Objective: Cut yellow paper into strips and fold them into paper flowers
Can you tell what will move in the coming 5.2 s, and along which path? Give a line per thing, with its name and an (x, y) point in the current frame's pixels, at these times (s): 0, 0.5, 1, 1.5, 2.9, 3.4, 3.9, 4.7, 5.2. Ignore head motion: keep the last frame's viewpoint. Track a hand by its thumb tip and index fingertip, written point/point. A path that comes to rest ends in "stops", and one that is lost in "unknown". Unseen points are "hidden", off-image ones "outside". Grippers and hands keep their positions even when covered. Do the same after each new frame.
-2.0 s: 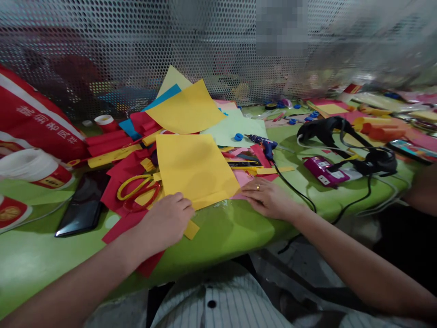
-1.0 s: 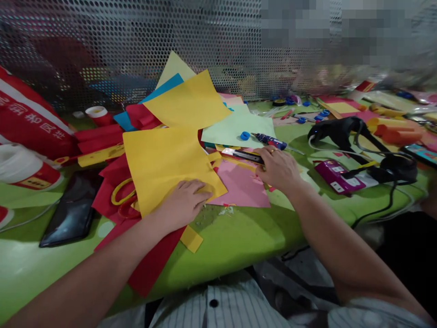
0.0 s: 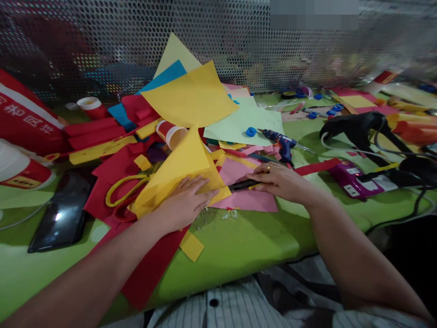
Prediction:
yellow paper sheet: (180, 172) (174, 165) (172, 165) (172, 162) (167, 163) (168, 164) (182, 172) (179, 169) (176, 171)
black and yellow utility knife: (246, 185) (247, 189) (245, 193) (245, 195) (242, 196) (240, 198) (238, 199) (232, 201) (233, 200)
left hand: (207, 201)/(217, 192) (208, 201)/(217, 194) (209, 201)/(218, 194) (209, 200)/(217, 194) (208, 201)/(218, 196) (209, 201)/(218, 195) (208, 202)/(219, 195) (210, 200)/(218, 192) (184, 209)/(202, 204)
right hand: (256, 184)/(243, 179) (258, 189)/(243, 184) (253, 193)/(240, 186) (253, 195)/(240, 188) (255, 197)/(241, 189) (254, 200)/(241, 190) (251, 201)/(237, 191) (242, 203)/(230, 193) (239, 203)/(231, 192)

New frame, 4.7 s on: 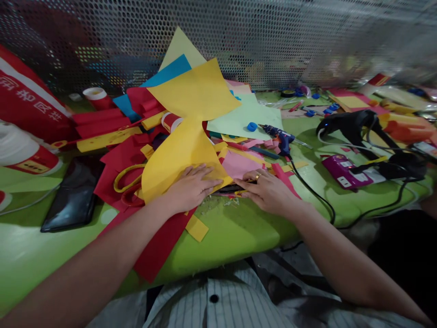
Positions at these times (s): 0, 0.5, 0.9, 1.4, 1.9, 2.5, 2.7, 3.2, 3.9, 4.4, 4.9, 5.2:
yellow paper sheet: (183, 159) (181, 160) (170, 154) (170, 155) (170, 156) (171, 157) (173, 156) (177, 152) (177, 154) (176, 154) (177, 157) (177, 158)
black and yellow utility knife: (234, 189) (235, 187) (231, 190) (229, 193) (227, 195) (222, 197) (223, 198) (225, 197) (224, 199) (221, 201) (220, 203) (217, 202)
left hand: (213, 188)/(220, 182) (189, 195)/(205, 192) (181, 199)/(205, 192) (186, 199)/(207, 192) (189, 199)/(208, 192) (193, 198)/(211, 191) (194, 198)/(211, 191) (203, 194)/(214, 188) (185, 207)/(201, 199) (184, 207)/(201, 198) (178, 210)/(197, 200) (169, 216)/(190, 208)
right hand: (243, 192)/(232, 182) (240, 191)/(233, 181) (237, 193)/(231, 188) (234, 196)/(228, 191) (234, 197)/(227, 193) (230, 201)/(224, 197) (229, 202)/(224, 198) (232, 200)/(226, 197) (232, 201)/(225, 198) (229, 203)/(223, 200) (229, 205)/(223, 202) (225, 205)/(219, 201)

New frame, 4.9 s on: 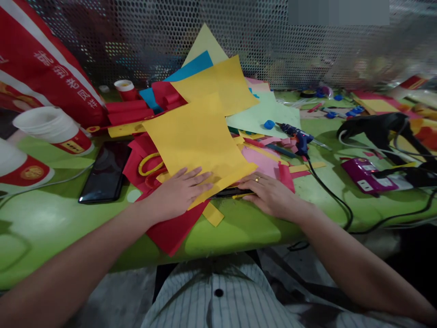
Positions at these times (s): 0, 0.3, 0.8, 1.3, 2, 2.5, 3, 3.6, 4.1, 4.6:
yellow paper sheet: (197, 145) (196, 146) (197, 146) (195, 147) (195, 146) (197, 145) (202, 145) (208, 142) (217, 110) (224, 89)
black and yellow utility knife: (235, 192) (232, 191) (228, 193) (224, 195) (220, 197) (223, 201) (243, 143) (232, 121) hidden hidden
yellow paper strip: hidden hidden hidden hidden hidden hidden (227, 178) (240, 177) (230, 170) (233, 176)
left hand: (194, 195)/(212, 188) (186, 199)/(205, 195) (187, 200)/(207, 193) (191, 199)/(207, 193) (194, 199)/(207, 192) (192, 199)/(207, 193) (206, 200)/(202, 195) (204, 202)/(213, 193) (206, 204)/(213, 199) (203, 195)/(208, 193)
right hand: (244, 194)/(238, 191) (240, 194)/(234, 190) (237, 195)/(231, 192) (233, 197)/(228, 195) (230, 200)/(226, 197) (238, 200)/(232, 197) (242, 152)/(241, 146) (232, 132)/(233, 128) unknown

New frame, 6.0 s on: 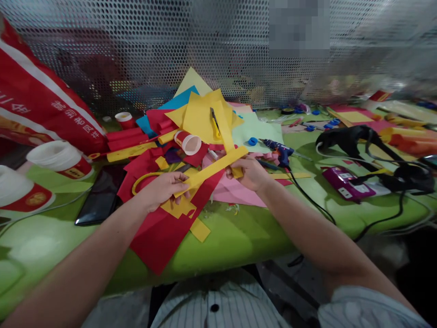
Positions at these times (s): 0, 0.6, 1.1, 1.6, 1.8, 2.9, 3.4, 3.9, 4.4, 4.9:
yellow paper strip: (211, 170) (205, 172) (209, 146) (211, 144) (200, 148) (173, 141) (180, 138) (190, 148) (199, 147) (176, 135)
yellow paper strip: (226, 135) (225, 139) (229, 137) (230, 129) (221, 132) (249, 134) (249, 133) (239, 141) (236, 136) (199, 135)
left hand: (191, 187)/(188, 185) (185, 180)/(183, 178) (159, 141)/(162, 146) (214, 149)/(207, 158) (223, 163)/(220, 171) (210, 155)/(210, 167) (213, 157)/(212, 166) (218, 164)/(216, 168) (216, 173)/(218, 173) (211, 159)/(213, 159)
right hand: (228, 164)/(230, 162) (224, 163)/(225, 160) (226, 163)/(227, 159) (226, 160)/(228, 156) (220, 160)/(216, 161) (225, 158)/(223, 162) (219, 166)/(220, 166) (222, 162)/(223, 164) (222, 169)/(222, 165) (272, 142)/(272, 144)

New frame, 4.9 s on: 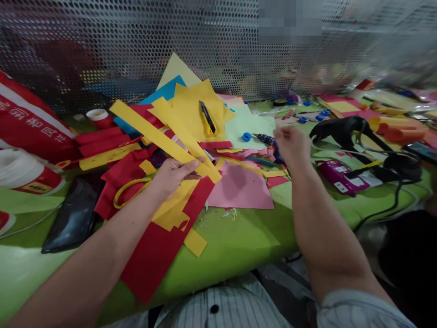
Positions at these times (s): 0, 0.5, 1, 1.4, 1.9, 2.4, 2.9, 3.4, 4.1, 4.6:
yellow paper strip: (158, 138) (149, 137) (164, 149) (147, 139) (127, 131) (125, 129) (125, 130) (144, 138) (145, 135) (152, 136)
yellow paper strip: (186, 138) (181, 139) (183, 145) (170, 135) (155, 125) (157, 125) (157, 126) (159, 128) (165, 130) (176, 135)
blue hot glue gun: (269, 141) (277, 139) (283, 138) (297, 116) (228, 155) (229, 158) (233, 158) (234, 159) (300, 126) hidden
left hand: (202, 164)/(204, 163) (195, 160)/(199, 161) (194, 159)/(199, 160) (187, 152)/(190, 153) (178, 146)/(182, 147) (180, 146)/(183, 146) (177, 146)/(182, 146) (178, 146)/(182, 147) (182, 148)/(185, 150) (188, 155)/(192, 155)

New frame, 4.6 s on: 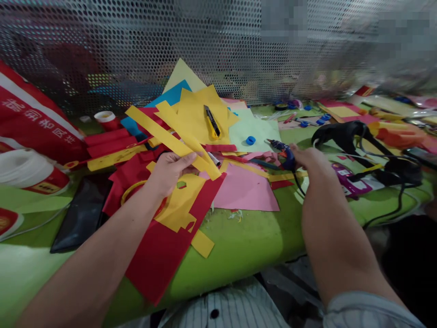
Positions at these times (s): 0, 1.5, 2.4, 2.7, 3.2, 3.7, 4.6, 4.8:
yellow paper strip: (164, 137) (188, 154) (178, 148) (166, 138) (190, 154) (191, 156) (197, 157) (196, 157)
yellow paper strip: (187, 137) (231, 145) (227, 150) (226, 157) (230, 151) (237, 124) (197, 202) (196, 203)
left hand: (198, 156)/(201, 156) (214, 163)/(216, 161) (217, 168)/(214, 161) (217, 170)/(215, 163) (217, 171)/(214, 172) (216, 169)/(212, 172) (221, 173)/(218, 172) (221, 175)/(218, 175)

